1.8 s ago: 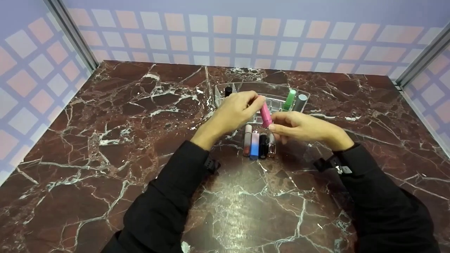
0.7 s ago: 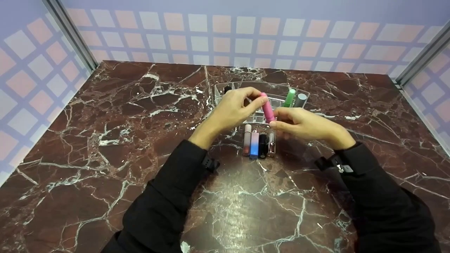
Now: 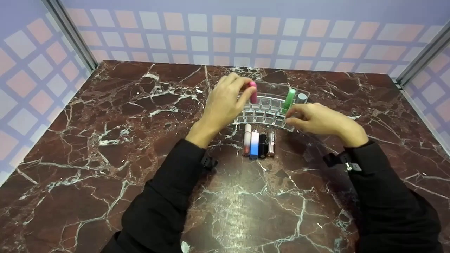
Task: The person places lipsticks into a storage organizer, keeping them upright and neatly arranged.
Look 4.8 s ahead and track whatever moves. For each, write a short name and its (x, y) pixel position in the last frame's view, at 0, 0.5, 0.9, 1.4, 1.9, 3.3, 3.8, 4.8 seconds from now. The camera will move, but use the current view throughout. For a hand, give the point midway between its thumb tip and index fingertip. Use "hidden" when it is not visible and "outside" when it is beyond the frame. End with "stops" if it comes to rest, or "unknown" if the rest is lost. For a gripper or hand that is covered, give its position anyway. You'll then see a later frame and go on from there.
pink lipstick: (253, 93) (239, 91) (238, 94) stops
left hand: (251, 87) (236, 83) (236, 88) (236, 91) (236, 90) (222, 102) (222, 115) (223, 116)

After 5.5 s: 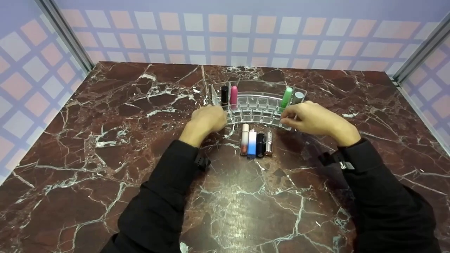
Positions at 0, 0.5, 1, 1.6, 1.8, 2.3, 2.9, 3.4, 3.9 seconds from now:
clear-cased red lipstick: (269, 143) (269, 146) (274, 149) (274, 149) (275, 146) (270, 131) (266, 122) (265, 127) (265, 127)
black lipstick with a printed logo: (260, 145) (260, 145) (260, 145) (260, 145) (260, 145) (262, 147) (272, 148) (281, 148) (281, 148)
left hand: (220, 116) (219, 117) (219, 116) (221, 115) (221, 116) (234, 116) (258, 124) (254, 128) (254, 128)
right hand: (279, 120) (271, 136) (275, 141) (277, 142) (277, 140) (275, 129) (273, 122) (273, 129) (272, 129)

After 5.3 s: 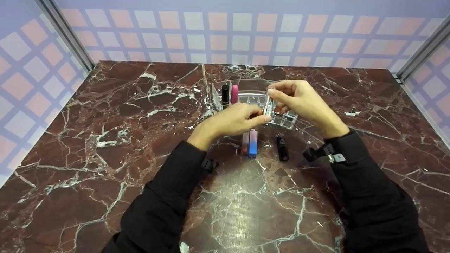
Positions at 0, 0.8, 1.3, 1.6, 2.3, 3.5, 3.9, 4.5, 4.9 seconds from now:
clear-cased red lipstick: (269, 105) (281, 86) (280, 91) (279, 91) (277, 97) stops
left hand: (260, 120) (234, 109) (222, 111) stops
right hand: (266, 89) (281, 72) (277, 82) (276, 83) (274, 88) (279, 78) (286, 88) (293, 117) (291, 121)

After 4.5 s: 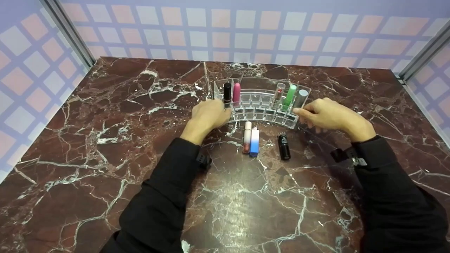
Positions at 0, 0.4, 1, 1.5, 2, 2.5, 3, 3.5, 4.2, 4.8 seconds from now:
white and coral lip gloss tube: (247, 137) (247, 137) (247, 137) (247, 137) (247, 137) (247, 137) (247, 138) (245, 137) (237, 137) (230, 142)
left hand: (224, 111) (224, 111) (222, 111) (222, 111) (226, 106) (240, 119) (242, 128) (239, 128) (232, 129) (229, 135)

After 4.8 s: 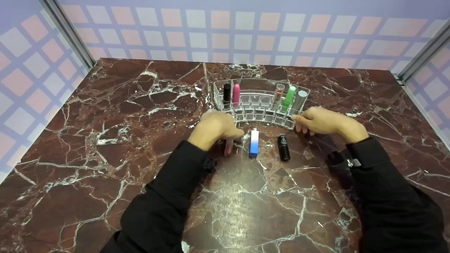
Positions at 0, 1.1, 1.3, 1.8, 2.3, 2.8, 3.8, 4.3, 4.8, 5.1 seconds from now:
white and coral lip gloss tube: (230, 143) (237, 142) (239, 138) (249, 125) (265, 108) (269, 108) (267, 112) (263, 118) stops
left hand: (229, 136) (232, 126) (234, 124) (239, 110) (251, 99) (258, 100) (258, 100) (259, 101) (260, 102) (262, 103)

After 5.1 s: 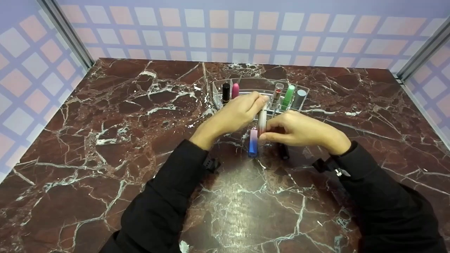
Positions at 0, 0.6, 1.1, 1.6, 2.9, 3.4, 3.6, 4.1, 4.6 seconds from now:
white and coral lip gloss tube: (262, 118) (262, 119) (264, 120) (259, 103) (247, 89) stops
left hand: (261, 103) (261, 103) (262, 103) (259, 94) (244, 77) (246, 76) (246, 76) (246, 75) (242, 73)
right hand: (263, 137) (263, 138) (283, 122) stops

